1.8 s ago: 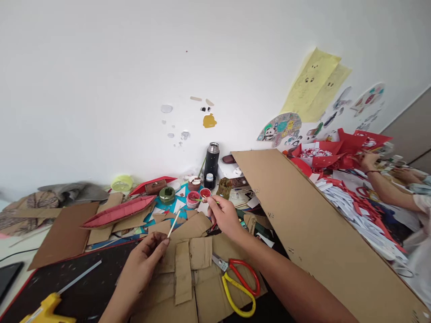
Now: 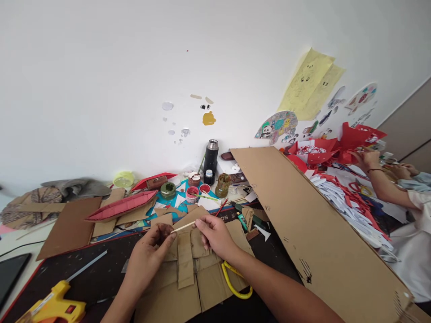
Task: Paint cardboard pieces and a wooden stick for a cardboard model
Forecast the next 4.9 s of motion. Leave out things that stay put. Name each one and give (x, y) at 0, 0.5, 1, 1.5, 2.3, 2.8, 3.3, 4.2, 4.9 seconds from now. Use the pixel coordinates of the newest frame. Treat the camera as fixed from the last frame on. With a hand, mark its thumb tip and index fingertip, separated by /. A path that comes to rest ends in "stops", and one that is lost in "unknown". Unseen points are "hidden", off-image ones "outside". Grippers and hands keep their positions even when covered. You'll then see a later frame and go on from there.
thin wooden stick: (183, 227) (185, 229) (188, 226) (191, 234) (192, 233) (193, 232) (193, 231) (194, 232) (191, 227)
left hand: (176, 231)/(172, 235) (178, 234)/(173, 237) (177, 232)/(175, 234) (183, 241)/(182, 245) (184, 243)/(182, 250) (183, 242)/(183, 246) (183, 240)/(183, 245) (184, 242)/(185, 246) (181, 238)/(179, 246)

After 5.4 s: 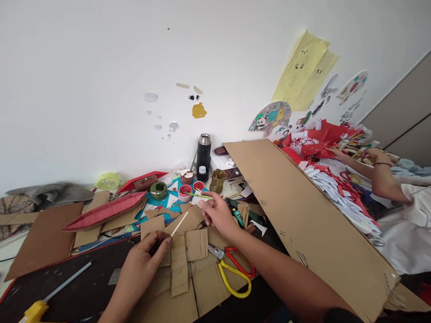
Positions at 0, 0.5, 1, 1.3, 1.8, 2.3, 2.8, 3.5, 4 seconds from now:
thin wooden stick: (179, 224) (180, 225) (180, 225) (181, 226) (180, 225) (169, 220) (160, 217) (168, 218) (168, 216)
green paintbrush: (201, 196) (200, 186) (196, 185) (193, 184) (194, 185) (201, 183) (207, 196) (212, 205) (210, 204)
left hand: (172, 236)/(169, 245) (173, 238)/(169, 246) (173, 238)/(170, 246) (173, 239)/(171, 246) (172, 238)/(170, 246) (167, 232)/(163, 241) (157, 228)/(156, 238) (166, 230)/(161, 238) (165, 230)/(160, 240)
right hand: (198, 201)/(199, 197) (193, 184)/(192, 192) (188, 184)/(191, 194) (185, 184)/(187, 192) (185, 184)/(187, 192) (193, 179)/(193, 189) (212, 183)/(207, 195) (213, 195)/(203, 208) (210, 196)/(200, 209)

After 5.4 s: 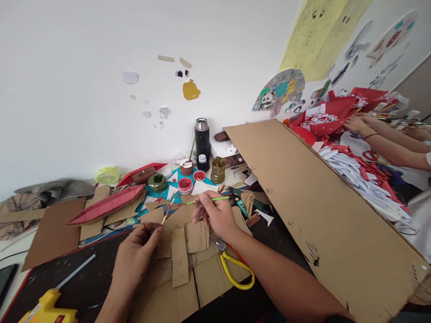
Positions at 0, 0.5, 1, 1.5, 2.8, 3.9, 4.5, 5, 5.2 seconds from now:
right hand: (200, 192)/(194, 204) (200, 195)/(193, 208) (205, 193)/(197, 206) (200, 197)/(193, 210) (202, 195)/(194, 208) (207, 188)/(200, 202) (208, 188)/(201, 202) (203, 193)/(196, 208) (202, 191)/(196, 205)

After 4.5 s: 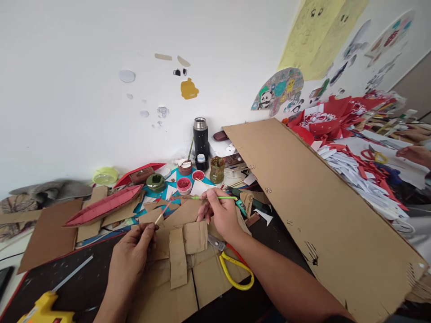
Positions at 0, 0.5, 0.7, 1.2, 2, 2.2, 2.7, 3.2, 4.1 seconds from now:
green paintbrush: (207, 197) (202, 204) (203, 201) (206, 197) (204, 200) (207, 196) (200, 206) (197, 209) (195, 212)
left hand: (156, 223)/(153, 236) (157, 222)/(154, 235) (157, 222)/(156, 234) (157, 222)/(153, 235) (158, 223)/(156, 238) (158, 223)/(156, 237) (159, 222)/(156, 232) (159, 223)/(157, 229) (162, 225)/(160, 229)
right hand: (207, 188)/(200, 202) (202, 193)/(194, 208) (201, 191)/(195, 205) (205, 188)/(198, 201) (203, 188)/(197, 202) (207, 185)/(201, 199) (200, 194)/(193, 208) (197, 199)/(189, 212) (194, 201)/(188, 214)

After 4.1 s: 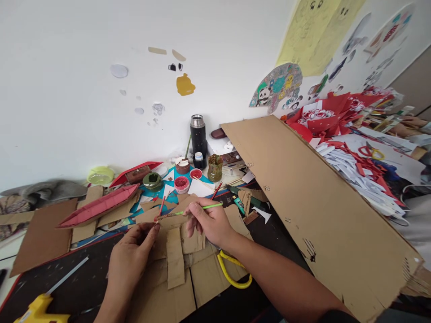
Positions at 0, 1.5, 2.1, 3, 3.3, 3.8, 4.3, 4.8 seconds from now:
thin wooden stick: (162, 208) (164, 211) (156, 211) (161, 215) (167, 213) (168, 220) (161, 225) (163, 227)
green paintbrush: (193, 211) (206, 197) (207, 195) (182, 220) (183, 220) (188, 220) (186, 224) (186, 224)
left hand: (159, 225)/(158, 229) (160, 225)/(156, 229) (156, 222)/(152, 229) (174, 232)/(172, 237) (175, 231)/(173, 243) (144, 226)/(140, 220) (147, 230)/(144, 232) (150, 230)/(148, 230)
right hand: (191, 200)/(185, 213) (202, 188)/(196, 201) (204, 186)/(197, 199) (166, 229)/(166, 228) (169, 226)/(169, 228) (175, 224)/(177, 226) (174, 227)/(180, 228) (172, 229)/(179, 230)

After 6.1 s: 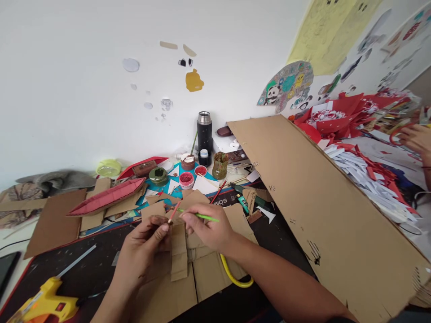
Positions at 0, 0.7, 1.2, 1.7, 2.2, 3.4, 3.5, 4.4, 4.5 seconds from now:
thin wooden stick: (174, 213) (158, 203) (158, 204) (157, 205) (156, 205) (157, 204) (153, 203) (175, 211) (175, 211)
green paintbrush: (195, 214) (214, 194) (212, 195) (211, 195) (212, 196) (213, 197) (213, 196) (188, 217) (188, 217)
left hand: (171, 223)/(166, 227) (150, 215)/(147, 215) (150, 216)/(147, 215) (150, 216)/(147, 215) (151, 216)/(148, 215) (152, 215)/(148, 215) (152, 215)/(148, 215) (178, 225)/(171, 231) (179, 225)/(173, 232)
right hand: (182, 215)/(180, 221) (221, 185)/(208, 199) (217, 186)/(205, 203) (218, 185)/(205, 202) (218, 187)/(204, 202) (215, 187)/(203, 203) (216, 186)/(203, 201) (171, 223)/(170, 224) (171, 223)/(171, 225)

